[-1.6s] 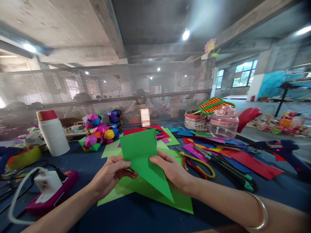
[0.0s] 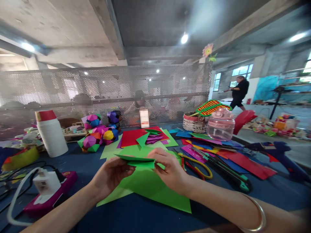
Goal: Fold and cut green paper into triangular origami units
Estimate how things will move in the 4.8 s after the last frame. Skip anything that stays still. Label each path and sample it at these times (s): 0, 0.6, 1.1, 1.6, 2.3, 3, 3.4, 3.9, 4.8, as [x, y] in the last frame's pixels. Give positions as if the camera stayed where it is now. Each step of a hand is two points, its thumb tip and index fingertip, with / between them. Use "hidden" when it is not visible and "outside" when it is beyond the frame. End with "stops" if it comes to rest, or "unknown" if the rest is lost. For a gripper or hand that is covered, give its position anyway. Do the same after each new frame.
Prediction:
green paper sheet: [138, 161] [140, 153] [142, 157] [145, 162] [142, 175] [139, 174] [140, 174] [144, 168] [147, 161]
left hand: [127, 161]/[131, 159] [135, 160]/[134, 170] [138, 163]/[135, 174] [143, 170]/[137, 179] [145, 179]/[146, 177] [142, 174]/[143, 169] [143, 174]/[144, 171] [148, 180]/[142, 186] [146, 175]/[133, 191]
right hand: [149, 164]/[145, 166] [146, 159]/[154, 167] [149, 152]/[155, 159] [152, 149]/[159, 158] [145, 162]/[148, 169] [145, 162]/[159, 172] [145, 161]/[160, 170] [150, 155]/[160, 164] [154, 149]/[164, 158]

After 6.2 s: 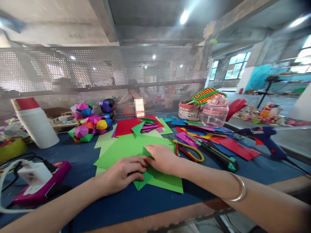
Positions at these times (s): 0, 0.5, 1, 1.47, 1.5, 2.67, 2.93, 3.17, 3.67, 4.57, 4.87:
green paper sheet: [146, 173] [149, 170] [150, 172] [149, 171] [149, 171] [148, 170] [140, 174] [140, 173] [148, 171] [152, 170] [151, 170]
red and yellow scissors: [188, 151] [188, 151] [188, 151] [188, 151] [188, 151] [165, 156] [142, 167] [145, 164] [160, 154] [168, 151] [176, 150]
left hand: [146, 175]/[150, 177] [145, 176]/[150, 176] [145, 176]/[149, 175] [145, 177]/[150, 168] [145, 177]/[150, 168] [145, 180]/[154, 165] [144, 179]/[154, 166] [144, 178]/[154, 162] [145, 178]/[153, 165] [148, 179]/[155, 165] [147, 179]/[156, 164]
right hand: [145, 157]/[148, 156] [142, 152]/[154, 155] [145, 152]/[155, 155] [147, 154]/[152, 151] [147, 154]/[152, 152] [157, 152]/[159, 150] [139, 168]/[139, 160] [142, 166]/[141, 158] [156, 157]/[153, 153] [164, 154]/[162, 148] [171, 152]/[170, 146]

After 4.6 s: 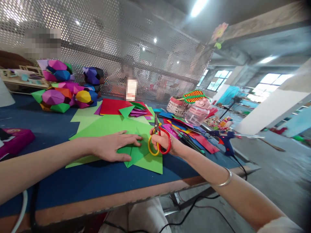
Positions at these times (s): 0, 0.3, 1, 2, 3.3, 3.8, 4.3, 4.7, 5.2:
green paper sheet: [138, 152] [137, 152] [127, 154] [123, 156] [130, 156] [133, 153] [135, 152] [132, 156] [131, 164]
red and yellow scissors: [158, 137] [165, 137] [143, 146] [140, 149] [170, 142] stops
black and green utility knife: [192, 143] [192, 143] [192, 143] [192, 143] [189, 142] [176, 153] [170, 155] [170, 164] [178, 185]
left hand: [132, 160]/[141, 148] [132, 159]/[142, 147] [130, 159]/[141, 146] [132, 153]/[147, 147] [131, 161]/[140, 149] [132, 163]/[143, 142] [137, 165]/[140, 135] [135, 149]/[143, 141] [136, 158]/[141, 153]
right hand: [152, 139]/[151, 134] [158, 139]/[158, 134] [133, 147]/[133, 138] [127, 149]/[132, 140] [189, 146]/[190, 139] [183, 164]/[176, 148] [177, 165]/[169, 150] [176, 173]/[166, 157] [193, 197]/[176, 179]

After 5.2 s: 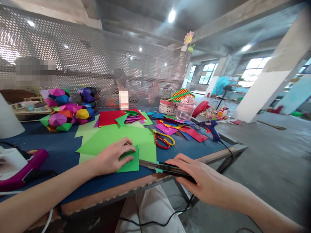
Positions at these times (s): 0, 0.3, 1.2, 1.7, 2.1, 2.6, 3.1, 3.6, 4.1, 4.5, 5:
green paper sheet: [130, 161] [130, 167] [124, 171] [123, 171] [123, 172] [121, 174] [115, 180] [114, 181] [115, 181] [115, 180] [115, 178]
black and green utility knife: [166, 169] [167, 185] [158, 190] [154, 193] [147, 196] [145, 198] [143, 191] [138, 195] [133, 202] [128, 207] [120, 206]
left hand: [133, 156]/[137, 152] [134, 160]/[145, 155] [136, 164]/[147, 158] [136, 164]/[147, 157] [136, 164]/[147, 158] [133, 165]/[144, 157] [130, 167]/[143, 158] stops
right hand: [180, 176]/[166, 165] [183, 196]/[166, 177] [172, 196]/[155, 176] [170, 203]/[152, 178] [164, 206]/[147, 181] [162, 204]/[146, 180] [161, 197]/[146, 177] [160, 202]/[143, 180] [157, 210]/[138, 187] [153, 213]/[133, 189] [148, 214]/[130, 190]

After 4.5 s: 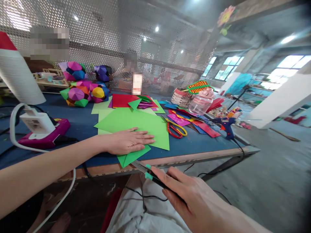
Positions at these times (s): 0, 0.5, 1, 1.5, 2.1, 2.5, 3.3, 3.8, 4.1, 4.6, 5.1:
green paper sheet: [131, 157] [131, 154] [131, 155] [131, 155] [131, 156] [130, 154] [130, 149] [157, 110] [195, 105] [197, 114] [196, 115]
black and green utility knife: [155, 178] [150, 176] [150, 179] [149, 182] [145, 182] [180, 137] [196, 132] stops
right hand: [167, 188]/[150, 166] [163, 188]/[146, 166] [161, 189]/[145, 168] [159, 190]/[143, 169] [158, 194]/[140, 174] [188, 146]/[180, 131] [137, 156]/[128, 136] [159, 114]/[158, 106] [194, 100]/[195, 99] [200, 112]/[202, 109] [200, 111]/[202, 107]

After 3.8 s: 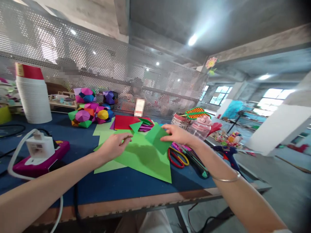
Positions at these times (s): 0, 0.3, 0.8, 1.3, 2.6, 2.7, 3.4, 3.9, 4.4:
green paper sheet: [158, 138] [194, 133] [197, 142] [196, 142] [203, 151] stops
green triangular origami unit: [136, 127] [136, 127] [136, 127] [136, 127] [129, 128] [126, 126] [124, 127] [126, 128] [127, 127]
left hand: [131, 139]/[133, 138] [132, 141]/[135, 140] [133, 143]/[135, 141] [133, 143]/[135, 142] [133, 132]/[132, 136] [130, 130]/[128, 133] [133, 137]/[132, 125] [135, 138]/[132, 125] [130, 133]/[126, 137]
right hand: [159, 141]/[158, 132] [192, 128]/[194, 126] [199, 139]/[201, 136] [199, 138]/[201, 134] [136, 128]/[134, 123] [131, 133]/[130, 124] [132, 140]/[129, 130] [131, 139]/[128, 137] [134, 138]/[134, 140]

